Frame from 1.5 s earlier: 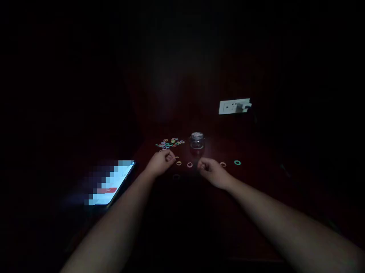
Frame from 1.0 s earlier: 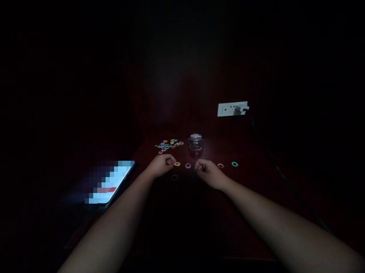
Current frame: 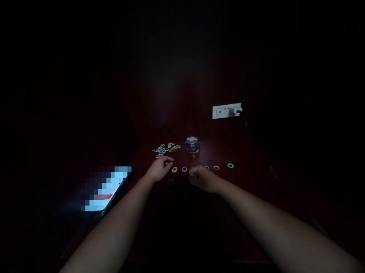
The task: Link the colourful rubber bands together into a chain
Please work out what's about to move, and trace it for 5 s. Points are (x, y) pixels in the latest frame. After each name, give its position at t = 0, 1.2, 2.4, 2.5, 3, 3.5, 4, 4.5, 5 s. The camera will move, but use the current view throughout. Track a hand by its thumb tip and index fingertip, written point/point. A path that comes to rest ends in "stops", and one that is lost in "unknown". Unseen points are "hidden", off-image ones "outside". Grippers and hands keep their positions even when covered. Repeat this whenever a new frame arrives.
yellow rubber band: hidden hidden (169, 144) (170, 145) (184, 165) (186, 173) stops
left hand: (174, 165)/(175, 162) (173, 145)/(177, 141) (169, 143)/(167, 142) (169, 142)/(166, 142) (186, 168)/(183, 163) (186, 176)/(186, 172) (186, 175)/(185, 175) stops
right hand: (192, 181)/(195, 182) (191, 178)/(198, 181) (190, 177)/(196, 180) (190, 177)/(196, 181) (183, 178)/(188, 177) (185, 178)/(191, 182) stops

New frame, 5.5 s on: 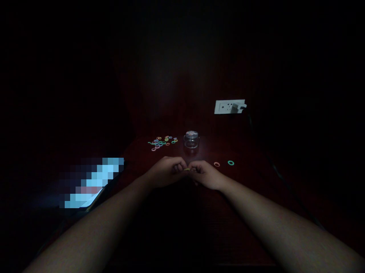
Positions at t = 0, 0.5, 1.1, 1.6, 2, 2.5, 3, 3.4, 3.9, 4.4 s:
right hand: (186, 174)/(189, 177) (187, 169)/(189, 175) (189, 162)/(188, 176) (185, 168)/(187, 179) (184, 170)/(187, 178) (186, 169)/(188, 176) (187, 169)/(188, 173) (189, 164)/(190, 169) (189, 165)/(191, 168) (188, 168)/(188, 164)

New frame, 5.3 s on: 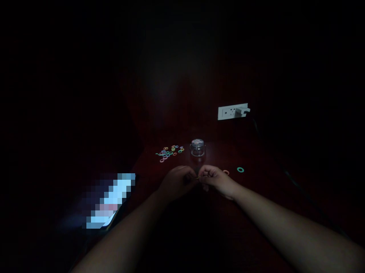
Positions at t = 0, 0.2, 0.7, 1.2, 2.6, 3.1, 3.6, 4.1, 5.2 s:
yellow rubber band: (197, 179) (197, 179) (198, 182) (202, 191) (205, 191) (205, 191) (204, 193) (205, 193) (205, 189)
left hand: (197, 181)/(195, 179) (197, 181)/(195, 181) (197, 185)/(196, 185) (201, 194)/(199, 192) (204, 198)/(200, 196) (205, 198)/(200, 194) (204, 198)/(202, 197) (206, 199)/(202, 199) (207, 197)/(204, 196)
right hand: (199, 180)/(200, 178) (198, 179)/(199, 177) (196, 181)/(198, 180) (203, 192)/(204, 191) (209, 187)/(205, 185) (207, 193)/(206, 192) (208, 195)/(207, 192) (210, 196)/(213, 194) (205, 194)/(207, 191)

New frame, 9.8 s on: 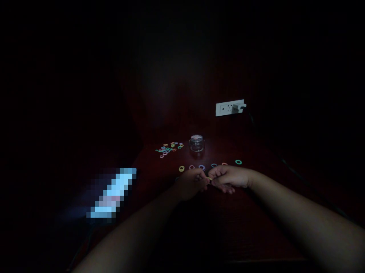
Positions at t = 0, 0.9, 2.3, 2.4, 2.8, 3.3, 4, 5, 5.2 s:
left hand: (210, 180)/(206, 184) (208, 178)/(205, 182) (210, 179)/(207, 182) (210, 179)/(207, 181) (211, 178)/(206, 179) (211, 179)/(206, 181) (209, 180)/(207, 183) (208, 187)/(207, 186) (209, 187)/(207, 186)
right hand: (210, 184)/(215, 185) (214, 186)/(216, 189) (212, 185)/(211, 189) (212, 185)/(212, 189) (211, 182)/(211, 187) (208, 175)/(211, 187) (208, 181)/(211, 185) (208, 183)/(211, 184) (208, 184)/(210, 184)

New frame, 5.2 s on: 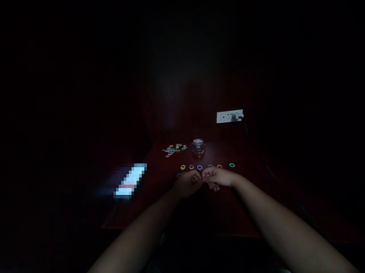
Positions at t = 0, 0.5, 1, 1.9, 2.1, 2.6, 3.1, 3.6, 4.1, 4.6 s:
yellow rubber band: (202, 180) (201, 186) (201, 188) (202, 189) (203, 190) (203, 190) (202, 191) (203, 186) stops
left hand: (202, 184)/(201, 183) (200, 189)/(199, 189) (201, 191)/(201, 192) (201, 190)/(201, 191) (200, 190)/(200, 192) (200, 191)/(201, 193) (200, 190)/(201, 192) (199, 188)/(201, 193) (201, 187)/(201, 194) (202, 187)/(202, 193)
right hand: (201, 181)/(204, 182) (202, 185)/(205, 187) (205, 188)/(206, 192) (206, 191)/(208, 196) (206, 192)/(209, 197) (203, 193)/(204, 194) (203, 192)/(209, 200) (204, 191)/(209, 196) (207, 186)/(210, 192) (209, 189)/(206, 189)

